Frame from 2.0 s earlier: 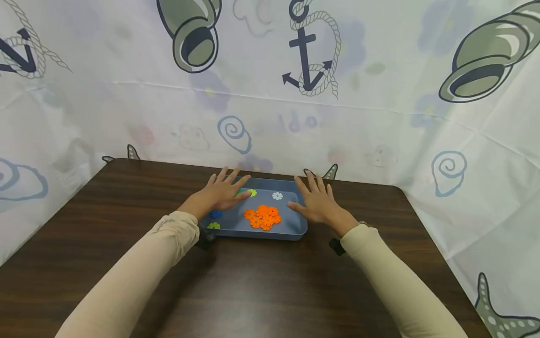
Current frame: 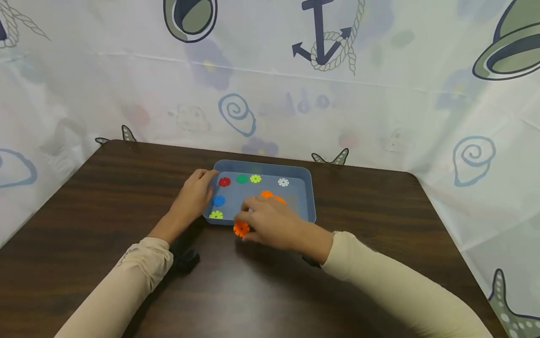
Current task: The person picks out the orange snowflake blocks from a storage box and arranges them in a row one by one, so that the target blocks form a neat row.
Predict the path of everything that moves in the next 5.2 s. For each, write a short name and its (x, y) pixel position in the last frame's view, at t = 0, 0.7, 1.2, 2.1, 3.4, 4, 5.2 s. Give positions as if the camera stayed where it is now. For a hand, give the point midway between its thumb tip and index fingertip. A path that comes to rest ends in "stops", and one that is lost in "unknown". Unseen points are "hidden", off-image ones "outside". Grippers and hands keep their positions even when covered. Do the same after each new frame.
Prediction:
orange snowflake block: (241, 228) (234, 260) stops
orange snowflake block: hidden hidden hidden hidden (283, 206) (282, 207) (279, 261)
right hand: (234, 230) (228, 246) (262, 200) (263, 201) (250, 241) (276, 212) (269, 222)

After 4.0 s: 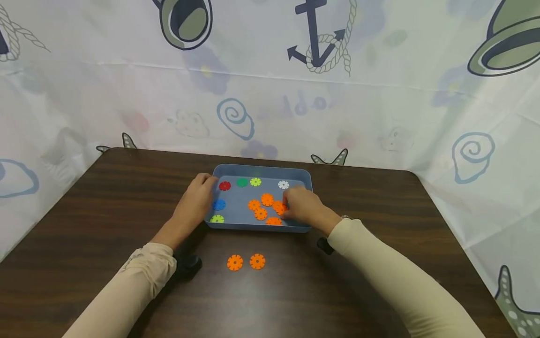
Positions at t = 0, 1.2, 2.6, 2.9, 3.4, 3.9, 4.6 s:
orange snowflake block: (282, 209) (280, 262) stops
orange snowflake block: hidden hidden (279, 206) (279, 206) (279, 206) (278, 207) (320, 262)
right hand: (276, 214) (269, 225) (292, 254) (295, 260) (280, 214) (271, 207) (312, 257)

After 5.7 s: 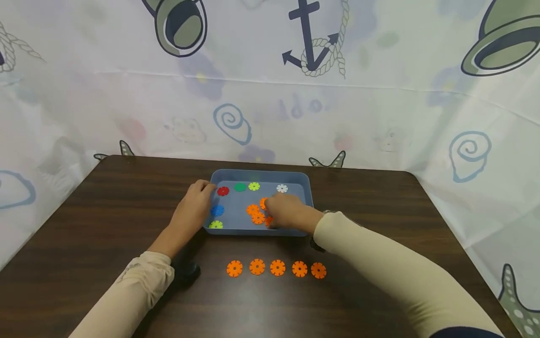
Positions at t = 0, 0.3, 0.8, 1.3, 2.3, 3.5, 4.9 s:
orange snowflake block: (270, 222) (267, 219) (229, 304) stops
orange snowflake block: (264, 204) (264, 204) (264, 204) (264, 204) (266, 203) (255, 296) (255, 296)
orange snowflake block: hidden hidden hidden hidden hidden (265, 202) (269, 216)
right hand: (263, 223) (253, 221) (218, 300) unknown

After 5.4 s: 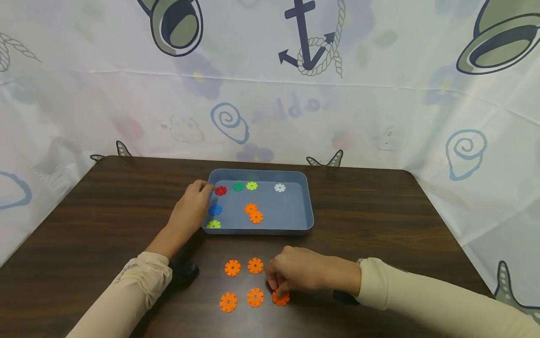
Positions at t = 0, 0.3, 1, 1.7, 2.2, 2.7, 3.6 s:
orange snowflake block: (256, 217) (256, 217) (266, 235) (278, 255) (306, 299) stops
right hand: (269, 291) (268, 288) (251, 219) (273, 254) (299, 293) (284, 269) unknown

